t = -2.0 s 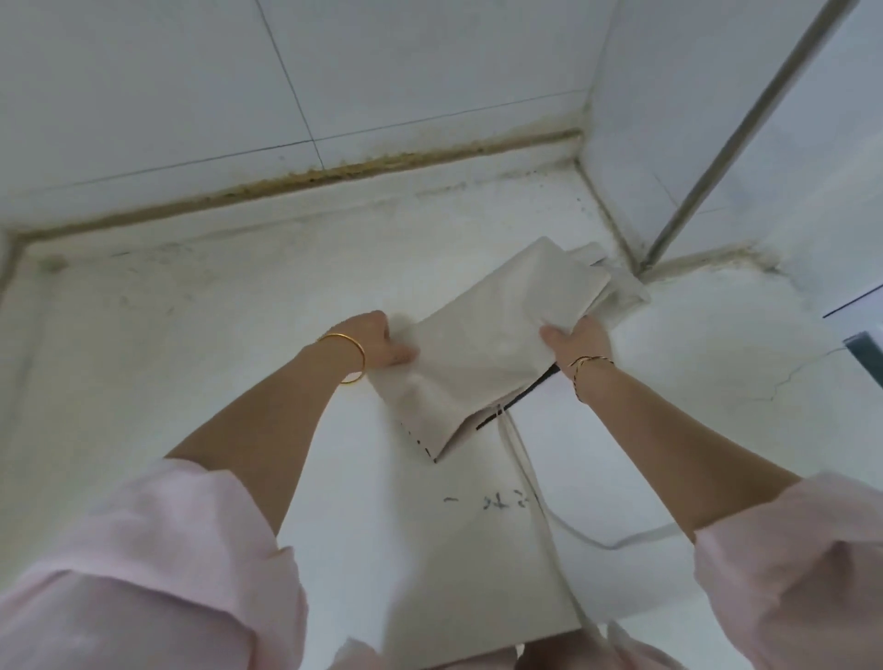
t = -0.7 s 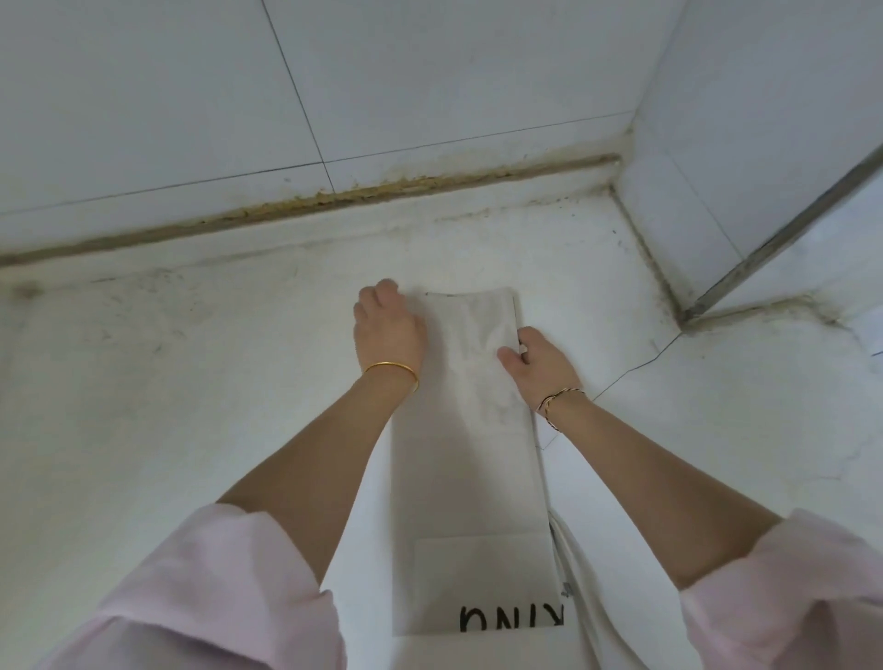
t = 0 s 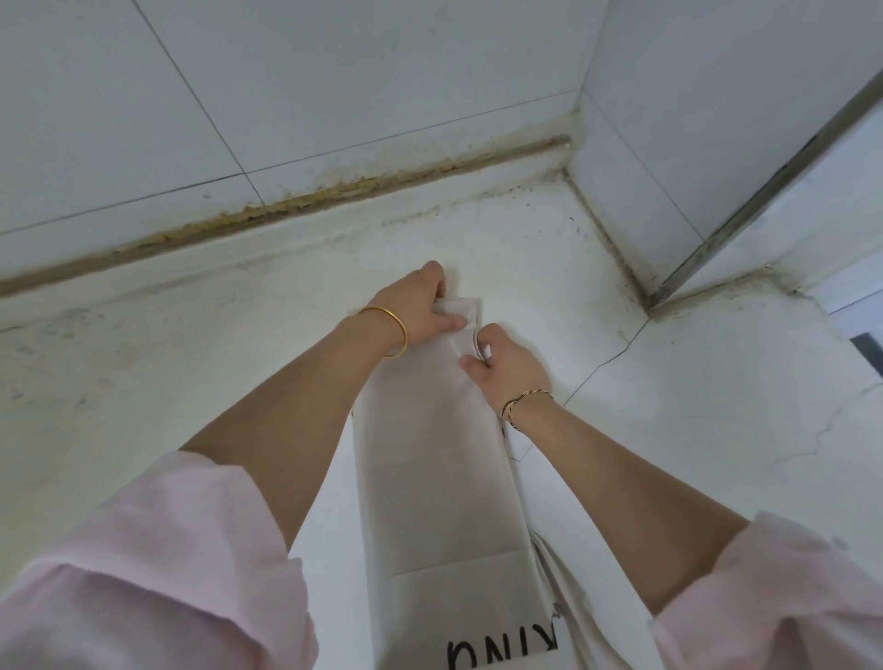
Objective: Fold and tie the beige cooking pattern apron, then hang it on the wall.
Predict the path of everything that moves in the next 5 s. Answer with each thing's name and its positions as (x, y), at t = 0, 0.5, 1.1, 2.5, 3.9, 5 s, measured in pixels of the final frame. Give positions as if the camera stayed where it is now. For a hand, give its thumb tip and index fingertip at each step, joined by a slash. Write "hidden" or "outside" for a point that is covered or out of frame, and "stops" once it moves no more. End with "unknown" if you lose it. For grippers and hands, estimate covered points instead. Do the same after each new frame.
beige apron with cutlery print: (448, 483) (456, 464) (473, 440) (467, 429) (435, 392) (422, 388)
left hand: (464, 319)/(440, 296) (466, 288)/(443, 285) (458, 341)/(452, 310) (391, 455)/(419, 459) (405, 435)/(404, 429) (353, 386)/(324, 366)
right hand: (465, 353)/(482, 352) (478, 354)/(510, 377) (495, 371)/(488, 340) (564, 415)/(507, 396) (511, 376)/(517, 386) (496, 300)/(486, 264)

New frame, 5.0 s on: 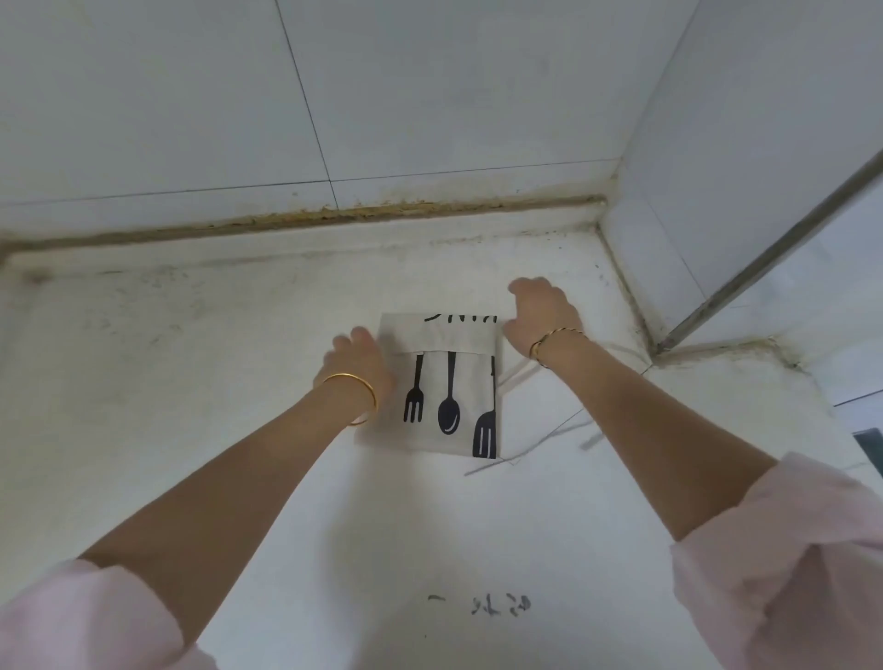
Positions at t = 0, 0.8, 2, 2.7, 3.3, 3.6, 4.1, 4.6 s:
beige apron with cutlery print: (439, 384) (447, 418) (459, 401) (445, 402) (472, 414) (468, 422) (462, 418) (447, 410)
left hand: (380, 371)/(359, 349) (413, 372)/(421, 347) (416, 396)/(416, 398) (387, 385)/(386, 365) (460, 378)/(446, 360) (424, 398)/(432, 384) (454, 460)/(438, 414) (418, 413)/(400, 394)
right hand: (517, 319)/(514, 289) (482, 369)/(468, 353) (495, 370)/(503, 362) (486, 370)/(500, 360) (524, 422)/(520, 400) (517, 389)/(494, 362) (503, 429)/(481, 397) (476, 377)/(480, 370)

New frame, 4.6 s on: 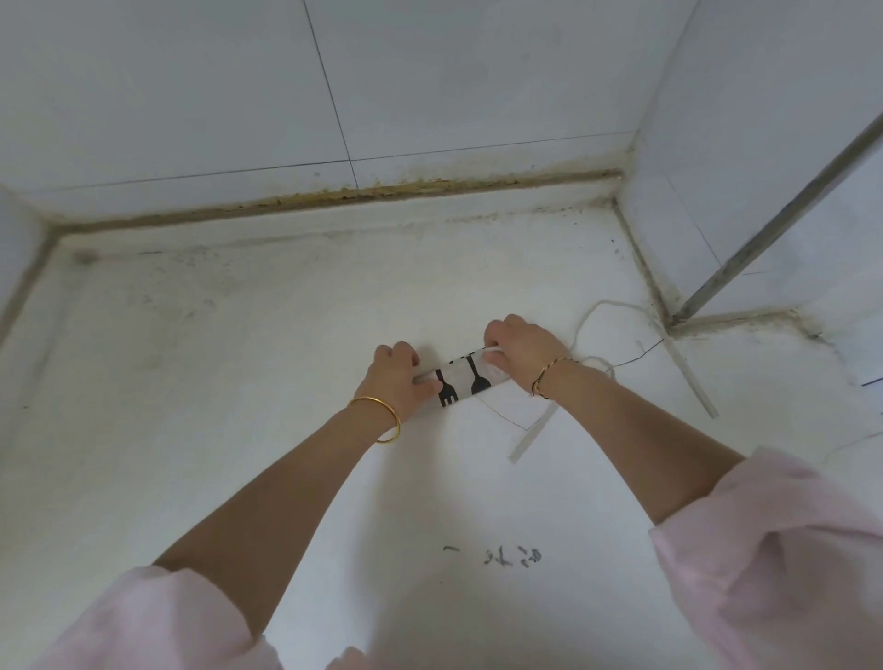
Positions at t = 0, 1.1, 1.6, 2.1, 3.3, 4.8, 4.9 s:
beige apron with cutlery print: (462, 378) (501, 383) (653, 372) (619, 414) (560, 382) (566, 445) (565, 445)
left hand: (434, 380)/(417, 364) (502, 357)/(492, 364) (653, 355)/(661, 356) (633, 397)/(628, 379) (561, 368)/(557, 360) (539, 413)/(544, 438) (535, 422)/(534, 441)
right hand: (489, 346)/(494, 341) (582, 353)/(578, 368) (644, 393)/(623, 409) (694, 334)/(684, 269) (591, 388)/(618, 422) (540, 446)/(580, 452) (549, 443)/(579, 454)

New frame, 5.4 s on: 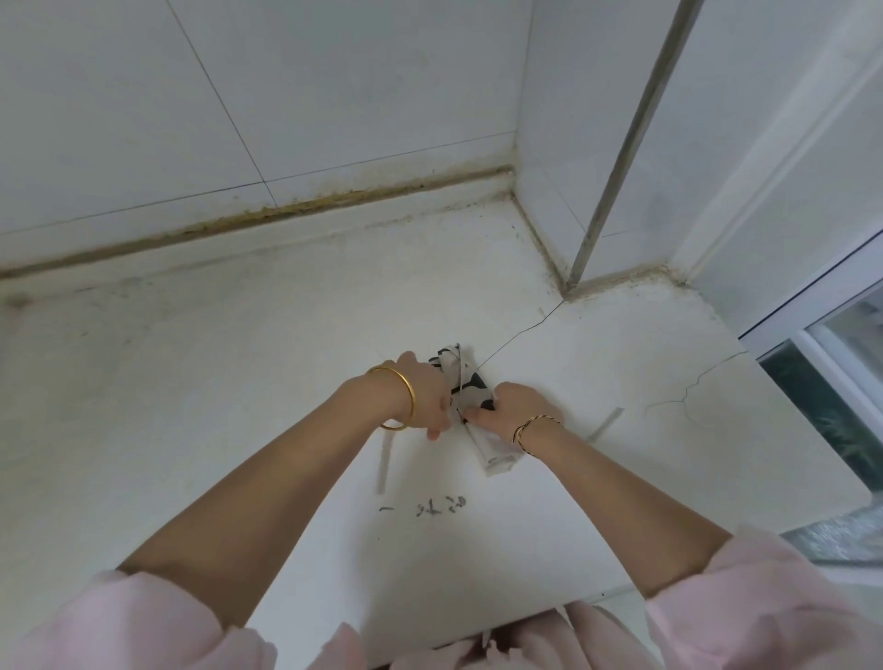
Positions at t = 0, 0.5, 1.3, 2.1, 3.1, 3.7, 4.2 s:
beige apron with cutlery print: (473, 409) (474, 415) (469, 419) (478, 424) (472, 435) stops
left hand: (447, 419)/(432, 432) (479, 400)/(503, 392) (484, 381)/(485, 401) (473, 402)/(494, 401) (480, 403)/(469, 402) (475, 403)/(473, 404) (461, 415)/(438, 415)
right hand: (466, 406)/(498, 416) (492, 410)/(502, 417) (492, 404)/(488, 373) (505, 404)/(495, 392) (493, 404)/(489, 402) (560, 385)/(550, 351) (517, 418)/(526, 429)

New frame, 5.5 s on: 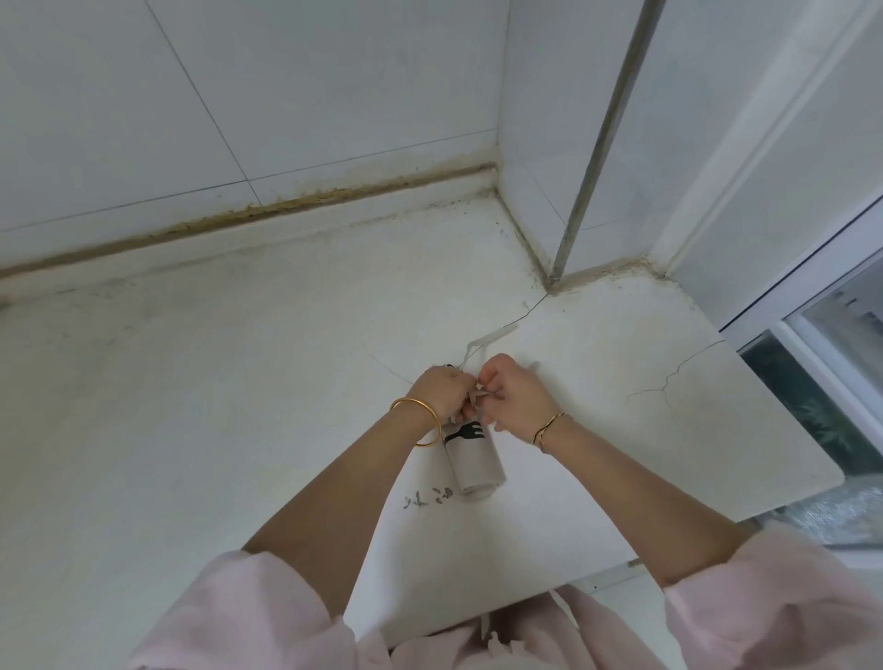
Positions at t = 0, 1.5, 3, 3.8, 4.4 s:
beige apron with cutlery print: (466, 431) (470, 430) (451, 395) outside hidden
left hand: (467, 389)/(471, 408) (449, 396)/(464, 390) (431, 381)/(417, 383) outside unknown
right hand: (485, 398)/(481, 383) (476, 404)/(474, 405) (491, 422)/(485, 425) outside unknown

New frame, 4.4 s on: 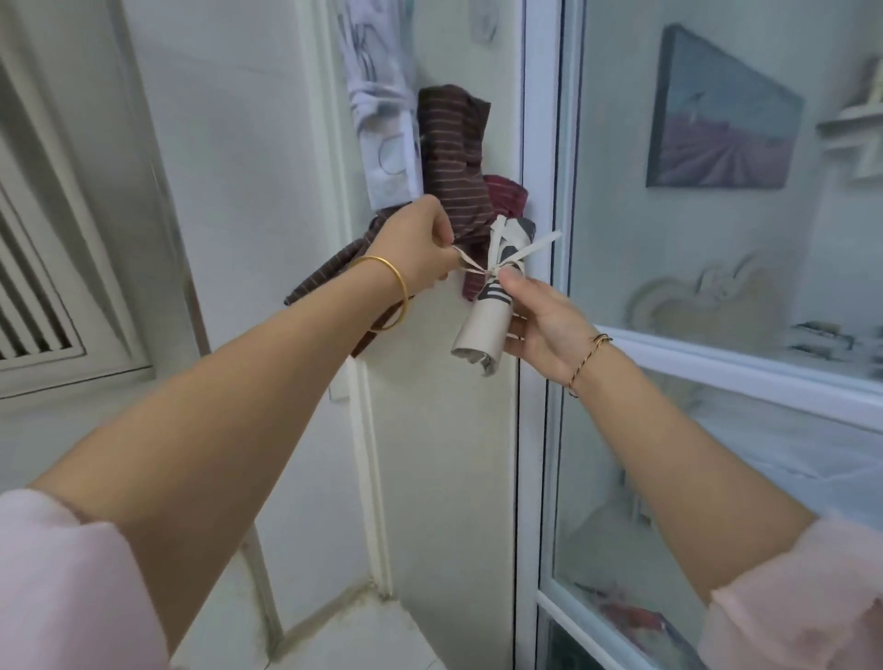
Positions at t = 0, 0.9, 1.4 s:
beige apron with cutlery print: (494, 293) (538, 51) outside
left hand: (454, 244)/(449, 236) outside outside
right hand: (494, 272)/(487, 280) (520, 41)/(533, 42) outside

